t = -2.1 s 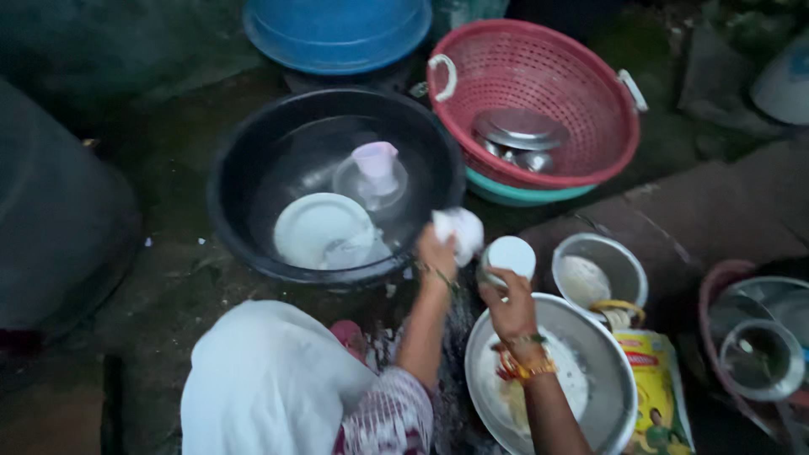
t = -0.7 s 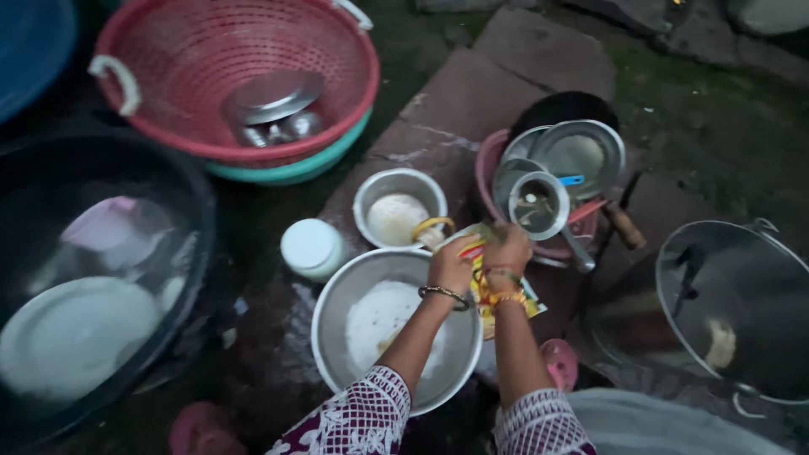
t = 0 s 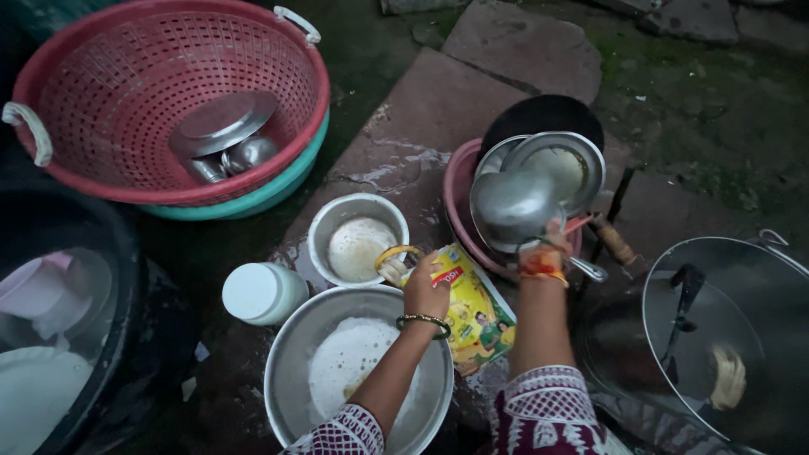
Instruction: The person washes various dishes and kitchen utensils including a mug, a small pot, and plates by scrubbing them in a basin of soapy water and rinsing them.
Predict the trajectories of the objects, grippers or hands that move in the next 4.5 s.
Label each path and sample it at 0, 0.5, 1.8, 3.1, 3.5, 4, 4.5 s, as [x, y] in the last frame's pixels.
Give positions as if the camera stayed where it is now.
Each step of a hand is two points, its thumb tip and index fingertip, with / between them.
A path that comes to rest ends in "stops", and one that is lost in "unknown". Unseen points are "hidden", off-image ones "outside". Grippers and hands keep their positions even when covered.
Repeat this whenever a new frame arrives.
small steel pot: [516, 209] [459, 214] [241, 352] [339, 370] [319, 383] [298, 367] [239, 387]
yellow-green scrub pad: [355, 385] [355, 385] [357, 386] [317, 391] [389, 353] [371, 372] [383, 357]
left hand: [445, 281]/[436, 254] [400, 273]/[405, 268] [252, 373]/[249, 331] [327, 377]/[323, 347] [306, 381]/[303, 349] [277, 363]/[275, 341] [246, 394]/[228, 354]
right hand: [535, 230]/[539, 233] [499, 212]/[493, 211] [364, 399]/[356, 370] [312, 368]/[314, 360] [392, 335]/[401, 338] [392, 364]/[387, 337] [446, 356]/[455, 339]

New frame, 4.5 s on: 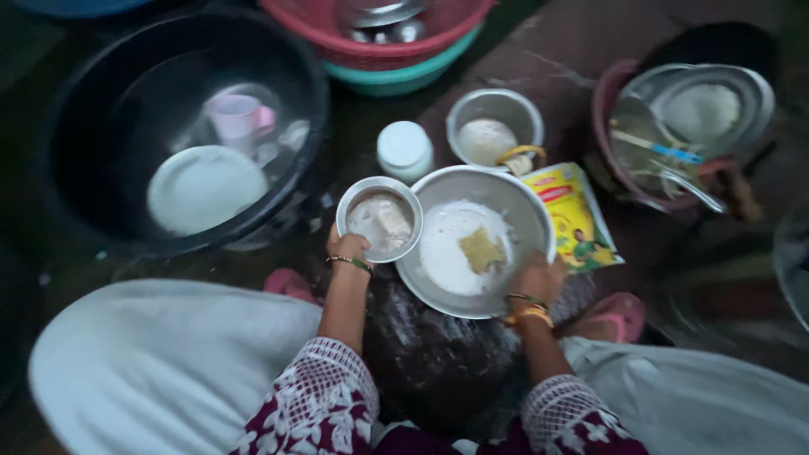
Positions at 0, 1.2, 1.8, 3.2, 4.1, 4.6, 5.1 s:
small steel pot: [379, 220] [588, 222] [607, 280] [400, 191] [405, 209] [414, 217] [417, 215]
wide steel basin: [474, 241] [474, 241] [474, 241] [481, 231] [525, 238] [524, 239] [519, 251]
left hand: [365, 241]/[353, 208] [568, 215]/[593, 186] [587, 269]/[610, 246] [378, 209]/[370, 177] [382, 218]/[379, 196] [391, 231]/[386, 199] [393, 228]/[390, 196]
right hand: [530, 264]/[540, 253] [681, 370]/[682, 351] [621, 367]/[621, 363] [504, 291]/[515, 287] [521, 300]/[543, 306] [433, 292]/[434, 269] [449, 290]/[469, 277]

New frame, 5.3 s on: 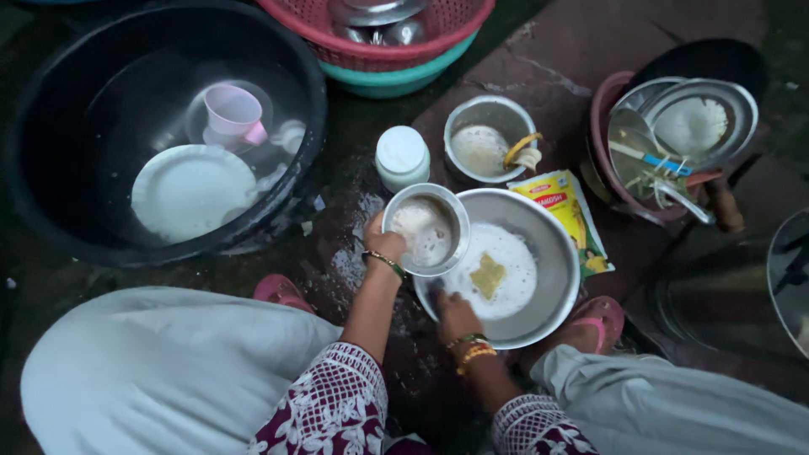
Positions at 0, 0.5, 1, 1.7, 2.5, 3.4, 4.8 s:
small steel pot: [426, 230] [442, 252] [439, 258] [454, 261] [453, 260] [442, 257] [454, 266]
wide steel basin: [498, 268] [461, 273] stops
left hand: [399, 239]/[402, 211] [435, 247]/[443, 226] [456, 253]/[458, 246] [463, 245]/[464, 246] [460, 245]/[463, 245] [444, 247]/[445, 233] [457, 257]/[460, 250]
right hand: [444, 320]/[444, 290] [460, 284]/[465, 269] [435, 287]/[429, 267] [417, 302]/[414, 283] [415, 287]/[417, 274] [420, 284]/[424, 266] [434, 278]/[434, 260]

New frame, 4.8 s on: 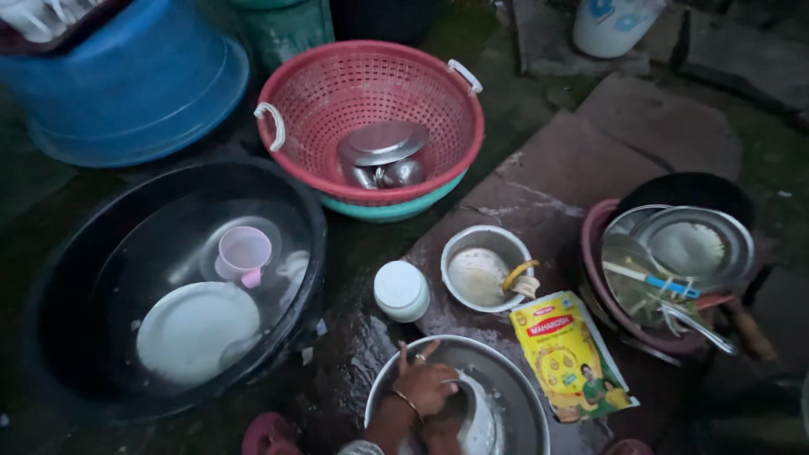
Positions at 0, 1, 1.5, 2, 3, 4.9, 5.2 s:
left hand: [451, 388]/[455, 379] [462, 380]/[463, 384] [461, 373]/[460, 368] [448, 386]/[450, 383] [446, 383]/[447, 390] [438, 381]/[433, 379] [442, 382]/[441, 387]
right hand: [430, 409]/[430, 386] [448, 396]/[451, 373] [427, 384]/[434, 361] [436, 385]/[449, 383] [415, 393]/[418, 379] [410, 415]/[414, 390] [395, 409]/[398, 390]

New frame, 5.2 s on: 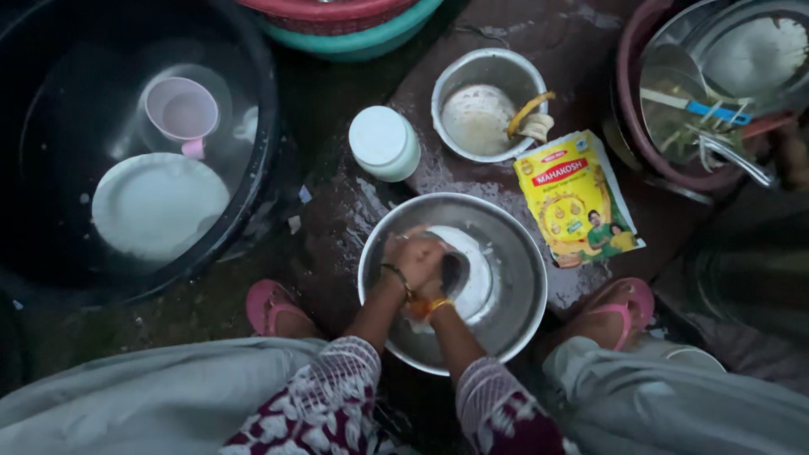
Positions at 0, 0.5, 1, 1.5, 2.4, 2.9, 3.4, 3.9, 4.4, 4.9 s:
small steel pot: [442, 268] [440, 281] [427, 278] [428, 271] [451, 249] [444, 248] [447, 269] [445, 306] [406, 278] [404, 279]
yellow-green scrub pad: hidden hidden [494, 266] hidden hidden [507, 254] [484, 222] [495, 269] [471, 254] [475, 304]
left hand: [445, 251]/[444, 254] [434, 255]/[442, 254] [386, 248]/[391, 237] [412, 293]/[417, 288] [396, 220]/[439, 216] [398, 239]/[415, 226] [403, 253]/[417, 257] [402, 263]/[413, 283] [393, 262]/[390, 211] [425, 274]/[444, 235]
right hand: [399, 274]/[401, 257] [415, 276]/[412, 263] [484, 270]/[499, 261] [442, 320]/[459, 296] [419, 277]/[421, 234] [479, 249]/[488, 215] [468, 231]/[463, 217] [497, 248]/[485, 249] [445, 291]/[466, 259] [479, 310]/[465, 299]

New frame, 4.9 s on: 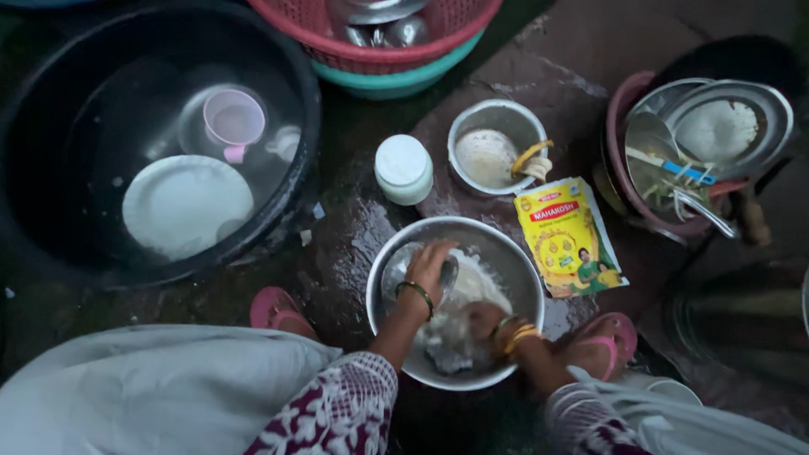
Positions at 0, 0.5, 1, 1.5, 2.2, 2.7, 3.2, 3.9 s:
small steel pot: [420, 276] [432, 270] [437, 266] [432, 277] [456, 289] [310, 162] [268, 183] [258, 160]
yellow-green scrub pad: [470, 318] hidden hidden hidden [507, 269] [460, 307] stops
left hand: [434, 278]/[454, 242] [433, 260]/[444, 246] [433, 253]/[444, 246] [413, 257]/[435, 235] [422, 251]/[436, 254] [275, 193]/[290, 185] [250, 200]/[231, 199] [559, 222]/[577, 207]
right hand: [474, 324]/[461, 313] [424, 298]/[423, 284] [415, 290]/[416, 269] [450, 305]/[437, 295] [480, 278]/[469, 275] [427, 235]/[427, 222] [370, 208]/[373, 195] [624, 190]/[631, 188]

